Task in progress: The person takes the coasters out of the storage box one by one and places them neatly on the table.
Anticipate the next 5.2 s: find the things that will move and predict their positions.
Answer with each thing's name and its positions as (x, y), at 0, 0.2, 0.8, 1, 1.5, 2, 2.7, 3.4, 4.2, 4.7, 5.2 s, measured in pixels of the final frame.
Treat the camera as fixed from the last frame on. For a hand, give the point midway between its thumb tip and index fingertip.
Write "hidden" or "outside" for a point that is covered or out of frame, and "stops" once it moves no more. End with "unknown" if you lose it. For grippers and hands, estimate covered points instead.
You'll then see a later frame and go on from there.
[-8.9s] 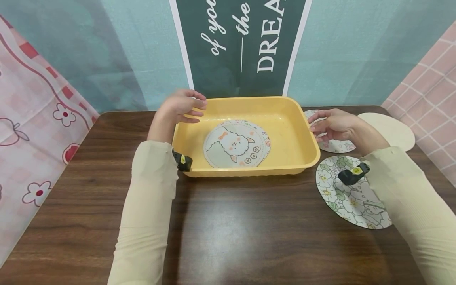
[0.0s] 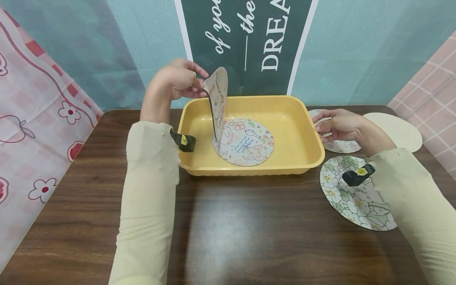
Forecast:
round alpaca cartoon coaster: (217, 101) (214, 99) (200, 91) (193, 89) (179, 84) (163, 83) (167, 96) (169, 103) (163, 109) (156, 118) (152, 126)
left hand: (208, 81) (204, 79) (189, 72) (181, 68) (162, 60) (144, 61) (151, 76) (155, 83) (147, 91) (141, 99) (134, 107)

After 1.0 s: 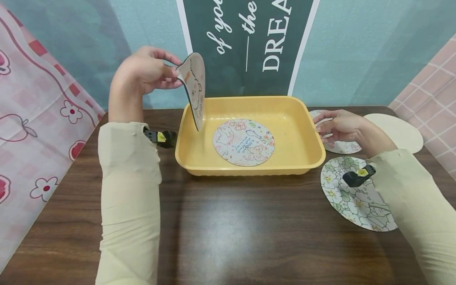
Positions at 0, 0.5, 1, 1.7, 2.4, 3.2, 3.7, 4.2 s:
round alpaca cartoon coaster: (195, 89) (181, 84) (165, 83) (169, 96) (171, 103) (165, 109) (158, 117) (154, 126)
left hand: (183, 68) (164, 60) (146, 60) (153, 76) (157, 83) (149, 91) (142, 99) (136, 106)

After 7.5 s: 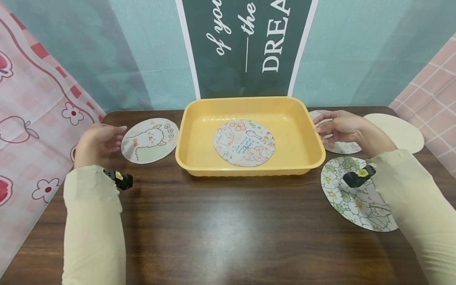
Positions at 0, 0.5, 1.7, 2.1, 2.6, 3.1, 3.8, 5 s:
left hand: (127, 129) (131, 123) (160, 102) (166, 97) (177, 91) (199, 91) (218, 97) (220, 115)

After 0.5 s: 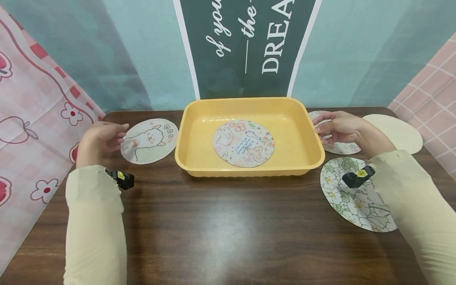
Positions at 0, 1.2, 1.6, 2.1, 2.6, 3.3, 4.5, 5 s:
left hand: (131, 128) (160, 107) (166, 102) (178, 98) (199, 97) (218, 101) (220, 118) (219, 122)

